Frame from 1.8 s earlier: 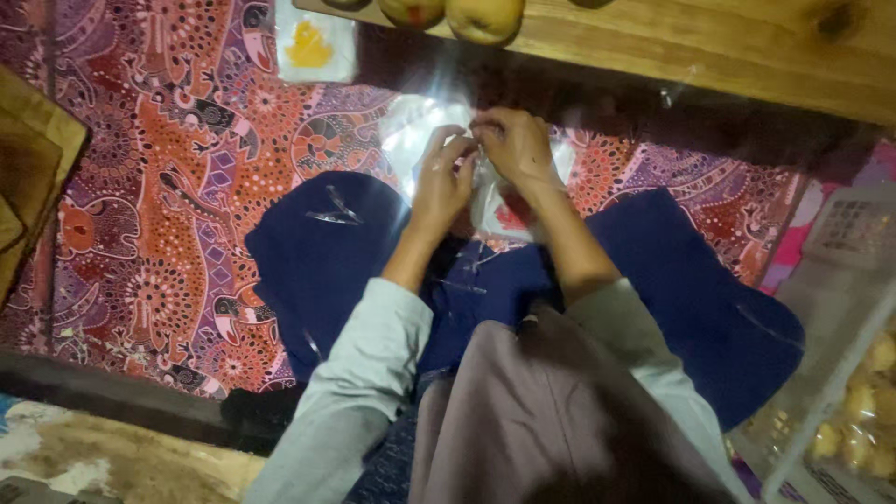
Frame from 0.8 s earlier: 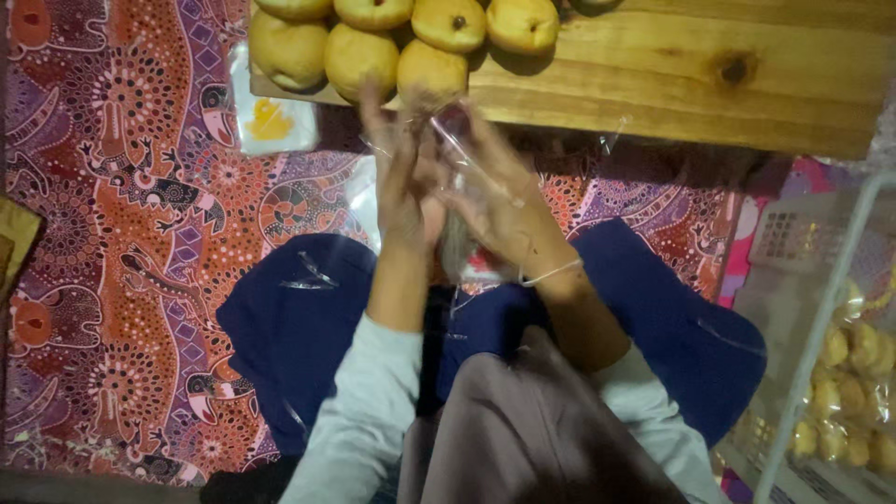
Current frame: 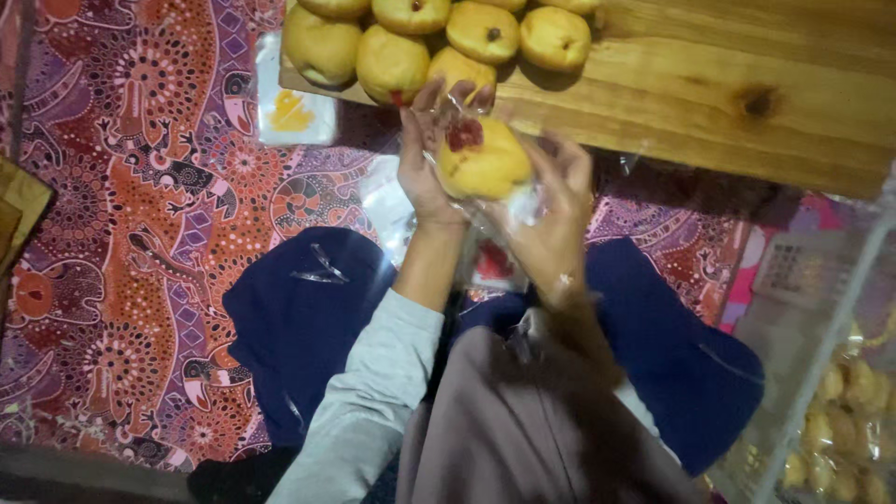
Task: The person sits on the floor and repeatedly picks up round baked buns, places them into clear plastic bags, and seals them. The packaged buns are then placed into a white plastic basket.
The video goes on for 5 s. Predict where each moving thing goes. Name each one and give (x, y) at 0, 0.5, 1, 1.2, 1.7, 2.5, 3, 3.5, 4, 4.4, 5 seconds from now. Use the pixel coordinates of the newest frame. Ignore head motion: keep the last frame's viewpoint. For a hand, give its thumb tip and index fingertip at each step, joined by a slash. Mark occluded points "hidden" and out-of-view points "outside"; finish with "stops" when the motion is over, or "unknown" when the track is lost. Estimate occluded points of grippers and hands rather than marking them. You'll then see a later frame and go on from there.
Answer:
round golden bun: (484, 158) (421, 188) (340, 366) (335, 366) (336, 314) (362, 300) (551, 255) stops
clear plastic bag with dark logo: (479, 165) (422, 199) (339, 350) (334, 352) (332, 307) (362, 301) (549, 254) (553, 264) stops
clear plastic bag with dark logo: hidden hidden hidden hidden hidden hidden (430, 205) (440, 207) (471, 186) (417, 139) (442, 179)
left hand: (396, 118)/(429, 96) (458, 244)/(449, 236) (310, 319)/(328, 311) (319, 323)/(325, 311) (328, 342)/(329, 324) (325, 313)/(331, 324) (432, 209)/(420, 183) (421, 189)/(397, 153) (451, 150)/(440, 133) (346, 122)/(374, 89) (464, 208)/(395, 172)
right hand: (485, 208)/(528, 142) (432, 218)/(453, 167) (364, 334)/(362, 327) (344, 343)/(334, 331) (394, 333)/(383, 292) (411, 278)/(418, 285) (573, 224)/(576, 220) (468, 204)/(467, 187) (479, 228)/(474, 204) outside (448, 210)/(476, 153)

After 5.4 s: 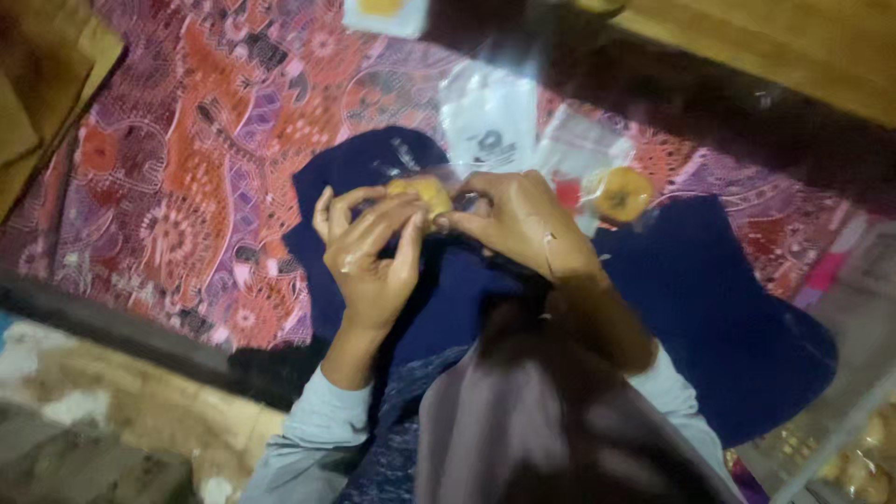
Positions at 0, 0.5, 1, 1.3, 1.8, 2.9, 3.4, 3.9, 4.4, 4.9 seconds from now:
round golden bun: (622, 195) (622, 195) (622, 195) (622, 195) (622, 195) (659, 184) hidden hidden hidden hidden
round golden bun: (419, 200) (402, 229) (406, 181) (404, 215) (430, 195) (630, 180) hidden hidden hidden hidden
clear plastic bag with dark logo: (622, 197) (622, 197) (622, 197) (622, 197) (622, 197) (672, 194) hidden hidden hidden hidden
clear plastic bag with dark logo: (426, 197) (403, 220) (407, 171) (406, 199) (430, 195) (631, 185) hidden hidden hidden hidden
clear plastic bag with red logo: hidden hidden hidden hidden hidden hidden hidden (565, 155) (633, 159) (607, 113)
left hand: (416, 215)/(417, 209) (377, 191)/(377, 173) (404, 209)/(406, 193) (330, 182)/(377, 170) (388, 196)/(387, 217) (630, 172)/(636, 153) (553, 131)/(547, 110) (561, 156)/(560, 149) (600, 117)/(603, 72) (569, 85)/(566, 46)
right hand: (461, 218)/(462, 197) (397, 216)/(382, 188) (432, 231)/(435, 170) (437, 192)/(423, 175) (475, 195)/(477, 197) (730, 210)/(772, 189) outside unknown

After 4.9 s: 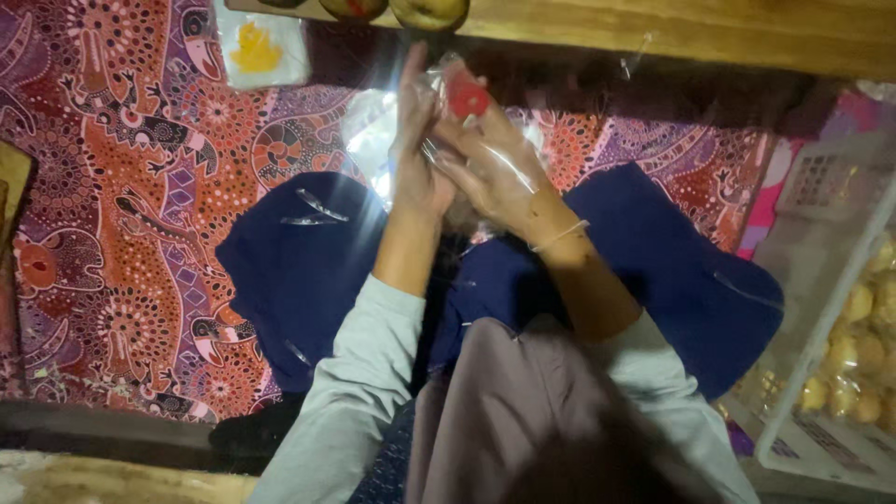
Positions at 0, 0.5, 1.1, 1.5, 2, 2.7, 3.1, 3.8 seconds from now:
round browned bun: hidden outside outside (406, 67) (406, 75) (346, 280) (333, 230) (343, 231)
clear plastic bag with red logo: (473, 126) (462, 15) (376, 55) (404, 79) (412, 101) (340, 268) (330, 222) (341, 230)
left hand: (425, 111)/(415, 76) (389, 62)/outside (319, 38)/(351, 11) (344, 56)/outside (468, 201)/(456, 167) (331, 243)/(331, 230) (339, 256)/(342, 240) (302, 247)/(317, 268)
right hand: (472, 152)/(477, 112) (460, 28)/outside outside (421, 123)/(463, 44) (413, 122)/(432, 48) (349, 251)/(335, 235) (393, 246)/(383, 207) (395, 196)/(408, 212)

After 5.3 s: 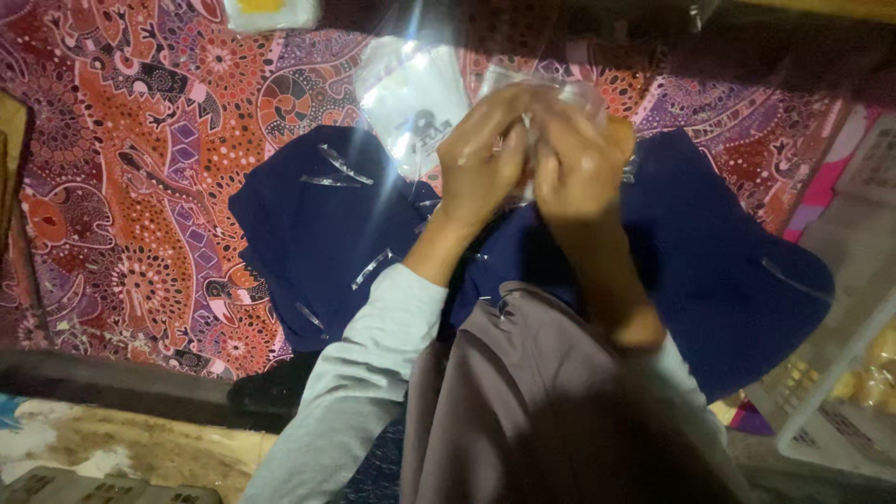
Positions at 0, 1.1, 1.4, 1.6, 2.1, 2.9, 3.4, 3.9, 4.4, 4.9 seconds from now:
round golden bun: hidden (403, 54) (579, 5) (524, 56) (385, 261) (350, 198) (391, 241) (386, 212) (403, 245) (612, 149)
clear plastic bag with red logo: (539, 119) (405, 60) (582, 23) (532, 79) (385, 247) (353, 191) (389, 230) (384, 205) (402, 247) (612, 149)
clear plastic bag with red logo: hidden hidden hidden hidden hidden (510, 153) (510, 153) (510, 153) (510, 153) (521, 134)
left hand: (512, 119)/(515, 95) (331, 13)/outside (494, 119)/(465, 93) (479, 143)/(464, 129) (335, 208)/(344, 203) (360, 217)/(352, 201) (353, 203)/(353, 191) (333, 179)/(336, 182) (370, 275)/(373, 280) (508, 125)/(510, 100)
right hand: (545, 125)/(541, 90) (443, 129)/(487, 27) (482, 88)/outside (450, 114)/(464, 33) (381, 242)/(417, 226) (417, 228)/(407, 172) (400, 183)/(393, 181) (412, 137)/(397, 145) (436, 213)/(444, 218) (641, 122)/(651, 117)

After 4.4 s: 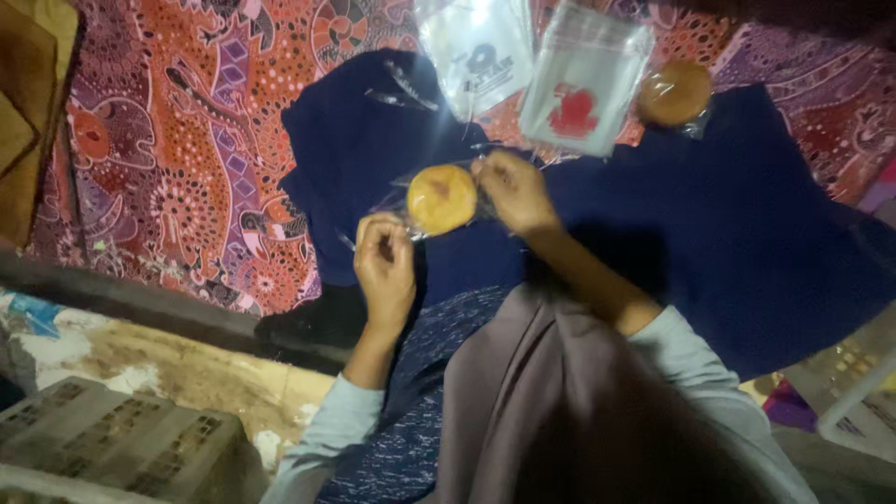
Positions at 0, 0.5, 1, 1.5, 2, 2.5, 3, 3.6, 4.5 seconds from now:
round golden bun: (441, 199) (674, 111) (693, 110) stops
round golden bun: hidden hidden hidden hidden outside outside outside (404, 202) (425, 176)
clear plastic bag with red logo: (440, 200) (674, 111) (696, 114) stops
clear plastic bag with red logo: (584, 81) (577, 85) (577, 46) outside outside outside (406, 16) (346, 222) (407, 170)
left hand: (403, 230)/(406, 235) (559, 80)/(564, 52) (568, 59)/(551, 11) (586, 86)/(560, 40) outside outside (496, 114)/(484, 77) (369, 161)/(374, 146) (363, 150)/(388, 138)
right hand: (474, 170)/(482, 177) (710, 82)/(722, 77) (587, 53)/(587, 43) (580, 59)/outside outside (444, 2)/outside (461, 31)/outside (400, 173)/(390, 154) (453, 140)/(437, 139)

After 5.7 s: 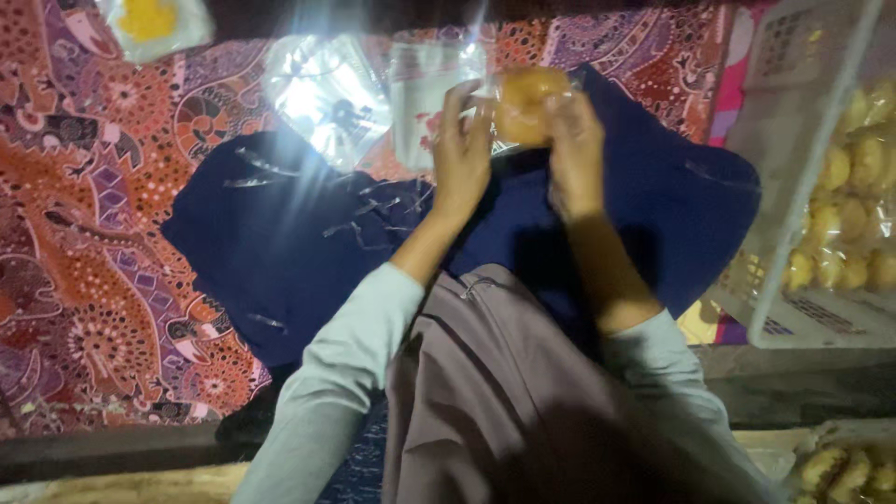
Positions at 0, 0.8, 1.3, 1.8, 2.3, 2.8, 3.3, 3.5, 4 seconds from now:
round browned bun: (521, 98) (776, 16) hidden hidden hidden hidden hidden hidden hidden
round golden bun: (529, 104) (771, 37) hidden hidden hidden hidden hidden hidden hidden
round golden bun: (533, 106) (618, 82) (855, 76) hidden hidden hidden hidden hidden hidden
clear plastic bag with red logo: (518, 99) (774, 16) hidden hidden hidden hidden hidden hidden hidden
clear plastic bag with red logo: (529, 105) (775, 37) hidden hidden hidden hidden hidden hidden hidden
clear plastic bag with red logo: (529, 109) (623, 77) (855, 79) hidden hidden hidden hidden hidden hidden
clear plastic bag with red logo: (434, 105) (434, 105) (434, 105) (400, 102) (420, 80) (501, 85) (504, 49) (451, 65) (261, 5)
left hand: (487, 114)/(470, 87) (596, 54)/(600, 51) (516, 61)/(508, 80) (387, 95)/(384, 78) (417, 86)/(423, 64) (520, 75)/(538, 18) (504, 133)/(483, 78) (411, 49)/(392, 9) outside
right hand: (544, 106)/(539, 96) (652, 94)/(668, 34) (801, 90)/(814, 86) (835, 45)/(833, 59) outside (535, 86)/(534, 66) (498, 100)/(508, 43) (448, 117)/(439, 66) outside

